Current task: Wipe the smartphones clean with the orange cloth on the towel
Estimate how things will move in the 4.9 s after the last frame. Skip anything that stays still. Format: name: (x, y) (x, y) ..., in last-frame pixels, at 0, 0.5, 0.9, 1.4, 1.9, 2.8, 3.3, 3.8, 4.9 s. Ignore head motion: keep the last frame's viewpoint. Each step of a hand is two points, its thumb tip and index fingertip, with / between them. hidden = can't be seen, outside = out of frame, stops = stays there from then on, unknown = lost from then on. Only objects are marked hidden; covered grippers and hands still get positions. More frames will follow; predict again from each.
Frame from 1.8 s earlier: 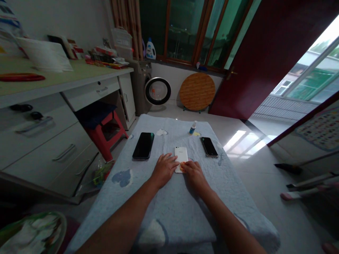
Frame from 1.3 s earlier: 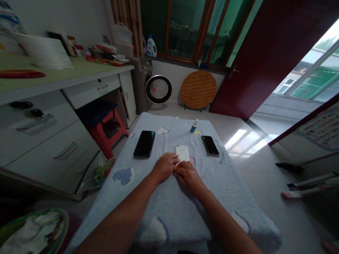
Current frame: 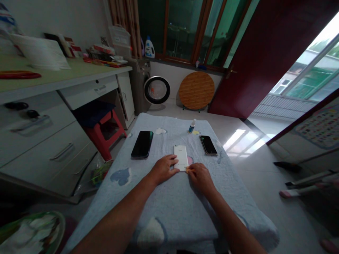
orange cloth: (188, 170) (185, 146) (172, 144) (176, 149) (179, 155) (184, 162) (183, 145) (172, 145) (177, 169)
left hand: (177, 169)/(179, 162) (178, 171)/(179, 161) (178, 171)/(179, 162) (177, 169)/(173, 150) (178, 171)/(177, 150) (178, 171)/(179, 165) (178, 171)/(179, 165) (178, 170)/(180, 165) (174, 173)/(182, 162)
right hand: (190, 170)/(188, 170) (186, 145)/(185, 145) (175, 143)/(172, 144) (172, 160)/(171, 161) (181, 156)/(177, 156) (186, 164)/(182, 163) (184, 145)/(182, 146) (173, 144)/(171, 145) (178, 170)/(178, 173)

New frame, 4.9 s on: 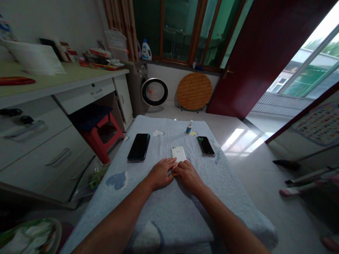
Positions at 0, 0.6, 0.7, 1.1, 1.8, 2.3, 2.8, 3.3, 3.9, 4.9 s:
orange cloth: (174, 171) (176, 171) (181, 171) (186, 163) (174, 147) (175, 155) (183, 150) (192, 155) (195, 158) (195, 158)
left hand: (171, 175)/(179, 164) (173, 176)/(179, 164) (174, 177)/(179, 164) (177, 174)/(179, 164) (175, 173)/(178, 164) (174, 173)/(177, 165) (174, 174)/(177, 165) (168, 163)/(172, 159) (167, 166)/(174, 157) (170, 161)/(170, 151)
right hand: (175, 173)/(175, 175) (178, 171)/(176, 174) (182, 171)/(180, 173) (187, 164)/(185, 163) (175, 150)/(172, 150) (176, 157)/(174, 157) (184, 153)/(181, 153) (190, 158)/(193, 153) (171, 171)/(177, 164) (188, 163)/(183, 156)

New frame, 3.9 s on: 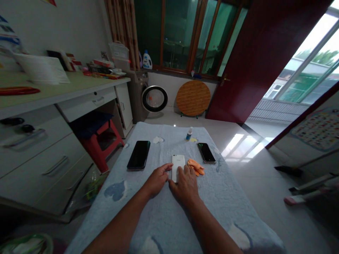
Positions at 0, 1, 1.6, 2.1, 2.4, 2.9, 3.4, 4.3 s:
orange cloth: (196, 167) (196, 167) (196, 167) (196, 167) (196, 167) (196, 167) (196, 167) (190, 163)
white smartphone: (179, 168) (181, 164) (176, 168) (177, 168) (187, 164) (205, 150) stops
left hand: (167, 175)/(174, 165) (170, 170)/(170, 158) (168, 166)/(166, 157) (167, 164)/(166, 156) (165, 162)/(164, 155) (168, 164)/(167, 158) (170, 165)/(169, 159) (147, 163)/(133, 153)
right hand: (171, 179)/(178, 172) (188, 171)/(183, 164) (183, 173)/(182, 168) (175, 176)/(182, 163) (187, 169)/(193, 157) (205, 154)/(210, 147) (204, 155)/(210, 148) (190, 167)/(189, 164)

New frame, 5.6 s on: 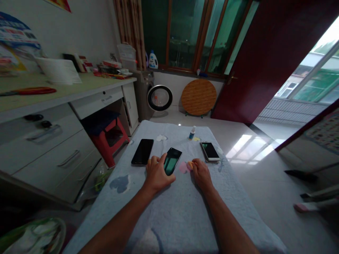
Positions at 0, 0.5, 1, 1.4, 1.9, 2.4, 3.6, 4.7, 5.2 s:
orange cloth: (190, 165) (189, 166) (179, 174) (181, 153) (172, 169) (177, 175) (181, 153) (169, 170) (181, 155)
black smartphone: (171, 162) (176, 165) stops
left hand: (171, 174)/(167, 154) (182, 179)/(173, 163) (179, 183)/(174, 166) (175, 182)/(175, 168) (174, 182)/(175, 165) (174, 182)/(176, 167) (174, 183)/(175, 167) (174, 181)/(171, 159) (175, 182)/(176, 167)
right hand: (194, 164)/(191, 164) (190, 167)/(188, 168) (180, 177)/(177, 177) (182, 154)/(179, 155) (175, 170)/(171, 172) (178, 176)/(174, 180) (181, 153)/(179, 155) (171, 172)/(168, 174) (182, 156)/(179, 157)

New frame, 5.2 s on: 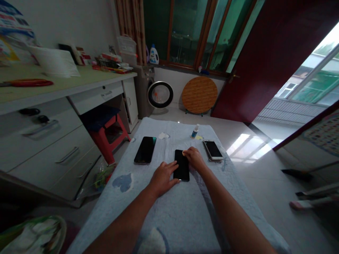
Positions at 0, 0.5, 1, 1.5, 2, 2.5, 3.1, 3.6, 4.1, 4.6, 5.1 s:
orange cloth: (185, 153) (179, 160) (175, 162) (174, 150) (185, 151) (183, 179) (180, 152) (178, 176) (184, 158) (186, 158) (188, 177)
right hand: (185, 154)/(182, 155) (180, 161)/(177, 163) (176, 161)/(174, 163) (175, 149)/(173, 151) (184, 153)/(183, 155) (183, 181)/(180, 183) (181, 152)/(179, 154) (179, 178)/(177, 181) (184, 160)/(182, 161) (187, 159)/(185, 160) (189, 179)/(185, 179)

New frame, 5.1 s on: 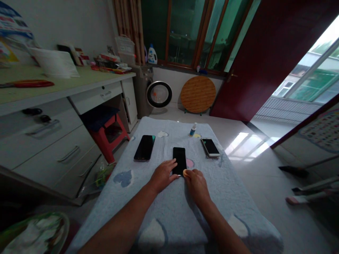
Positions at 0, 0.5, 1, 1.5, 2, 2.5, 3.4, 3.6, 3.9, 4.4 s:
orange cloth: (186, 173) (184, 150) (178, 146) (179, 146) (176, 146) (172, 149) (171, 155) (172, 163) (172, 173) (173, 171)
left hand: (177, 176)/(179, 165) (177, 177)/(179, 164) (177, 177)/(179, 164) (178, 176)/(178, 164) (178, 177)/(178, 164) (179, 176)/(178, 165) (179, 176)/(175, 164) (178, 175)/(172, 158) (175, 174)/(171, 156) (178, 176)/(176, 162)
right hand: (187, 174)/(183, 175) (185, 150)/(183, 151) (179, 146)/(178, 147) (180, 147)/(179, 146) (177, 146)/(177, 146) (172, 150)/(171, 151) (172, 154)/(171, 156) (172, 163)/(171, 165) (174, 174)/(171, 176) (176, 170)/(171, 173)

